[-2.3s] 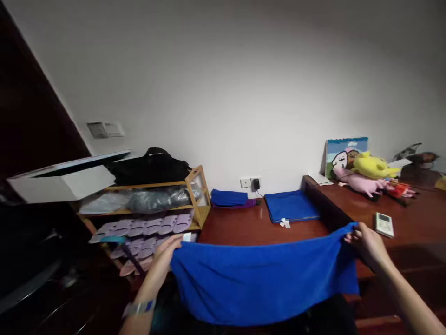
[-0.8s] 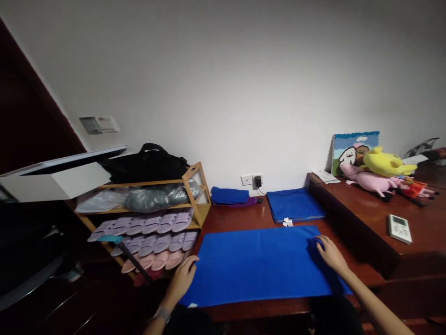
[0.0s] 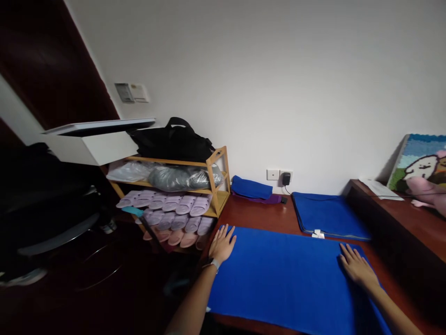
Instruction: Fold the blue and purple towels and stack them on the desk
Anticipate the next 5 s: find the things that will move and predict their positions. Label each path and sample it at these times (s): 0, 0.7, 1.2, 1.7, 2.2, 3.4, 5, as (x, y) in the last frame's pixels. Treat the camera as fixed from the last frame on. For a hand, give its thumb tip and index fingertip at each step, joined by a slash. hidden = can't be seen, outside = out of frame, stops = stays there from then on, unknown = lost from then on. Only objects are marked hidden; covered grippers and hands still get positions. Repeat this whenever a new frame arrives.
left hand: (234, 236)/(233, 226) (235, 236)/(233, 225) (234, 234)/(232, 225) (233, 234)/(232, 225) (232, 234)/(232, 224) (227, 260)/(226, 245) (233, 275)/(236, 260)
right hand: (341, 256)/(342, 245) (315, 248)/(316, 238) (348, 250)/(348, 242) (270, 244)/(271, 232) (348, 250)/(350, 242) (352, 270)/(348, 258) (354, 251)/(350, 242)

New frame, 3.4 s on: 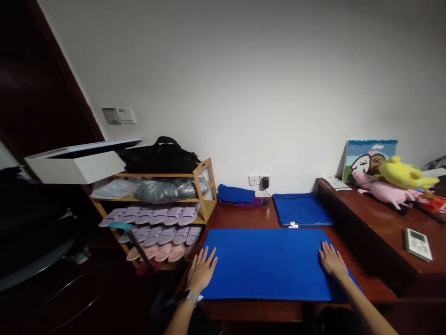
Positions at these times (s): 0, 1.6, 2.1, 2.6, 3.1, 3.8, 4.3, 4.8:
blue towel: (273, 262) (273, 262) (269, 264) (269, 261) (245, 267) (227, 270) (222, 272) (252, 268)
left hand: (216, 260)/(214, 248) (221, 271)/(223, 259) unknown
right hand: (319, 251)/(317, 243) (322, 237)/(320, 231) (325, 237)/(322, 232) (327, 232)/(327, 233) (250, 214)/(250, 214) (213, 237)/(208, 236) (231, 214)/(229, 214) (302, 211)/(299, 208)

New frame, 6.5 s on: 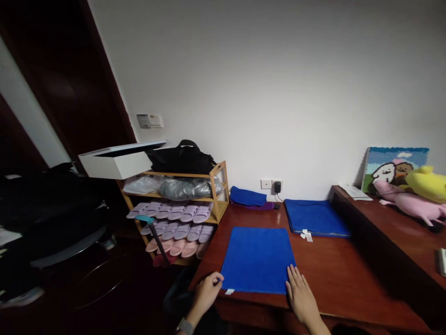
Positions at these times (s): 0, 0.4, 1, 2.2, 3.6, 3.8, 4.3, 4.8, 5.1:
left hand: (218, 282)/(223, 280) (221, 284)/(226, 283) (219, 281)/(224, 280) (241, 268)/(236, 254) (245, 251)/(240, 241) (245, 251)/(240, 241) (259, 245)/(257, 234) (255, 236)/(251, 229) (245, 235)/(240, 228)
right hand: (286, 283)/(287, 268) (288, 274)/(289, 260) (280, 264)/(285, 253) (282, 257)/(286, 247) (280, 244)/(284, 236) (278, 240)/(283, 232) stops

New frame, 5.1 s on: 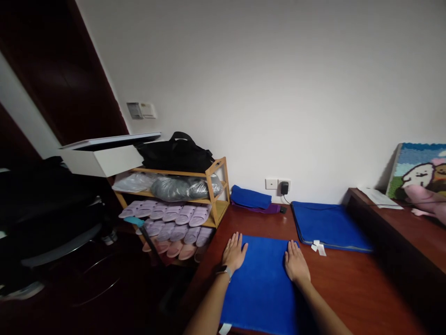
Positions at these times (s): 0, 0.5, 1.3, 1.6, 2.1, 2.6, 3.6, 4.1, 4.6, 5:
left hand: (247, 244)/(241, 234) (282, 249)/(281, 236) (253, 241)/(247, 231) (282, 255)/(280, 243) (248, 249)/(242, 237) (250, 246)/(243, 236) (247, 251)/(241, 239) (247, 250)/(241, 238) (276, 255)/(273, 241) (251, 253)/(245, 240)

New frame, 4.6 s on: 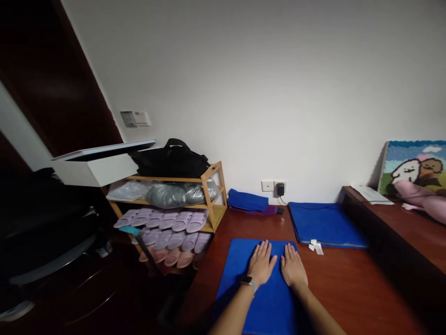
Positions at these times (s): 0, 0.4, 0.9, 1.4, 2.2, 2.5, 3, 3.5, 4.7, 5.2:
left hand: (273, 257)/(270, 243) (249, 257)/(242, 245) (249, 258)/(243, 244) (276, 265)/(273, 250) (250, 283)/(243, 264) (248, 282)/(242, 264) (282, 295)/(276, 274) (245, 291)/(239, 270) (240, 270)/(236, 256) (237, 272)/(233, 256)
right hand: (282, 258)/(286, 247) (283, 257)/(287, 247) (283, 265)/(286, 253) (285, 271)/(288, 257) (286, 278)/(289, 262) (288, 296)/(292, 278) (288, 295)/(291, 277) (287, 295)/(292, 277) (286, 273)/(291, 259) (283, 253)/(287, 243)

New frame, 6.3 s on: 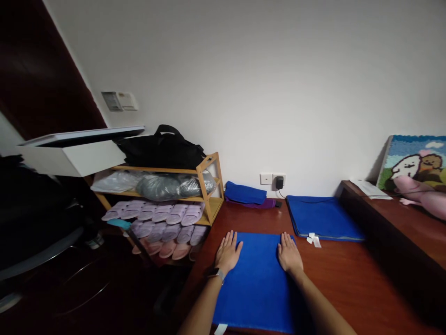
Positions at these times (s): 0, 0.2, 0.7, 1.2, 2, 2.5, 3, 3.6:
left hand: (242, 242)/(236, 232) (242, 242)/(235, 232) (241, 242)/(235, 232) (276, 250)/(271, 237) (243, 260)/(236, 245) (283, 286)/(281, 266) (246, 269)/(240, 253) (221, 289)/(218, 268)
right hand: (279, 245)/(283, 234) (279, 244)/(283, 234) (280, 251)/(285, 240) (282, 249)/(285, 238) (283, 272)/(287, 257) (284, 280)/(287, 263) (281, 269)/(286, 255) (300, 275)/(298, 259)

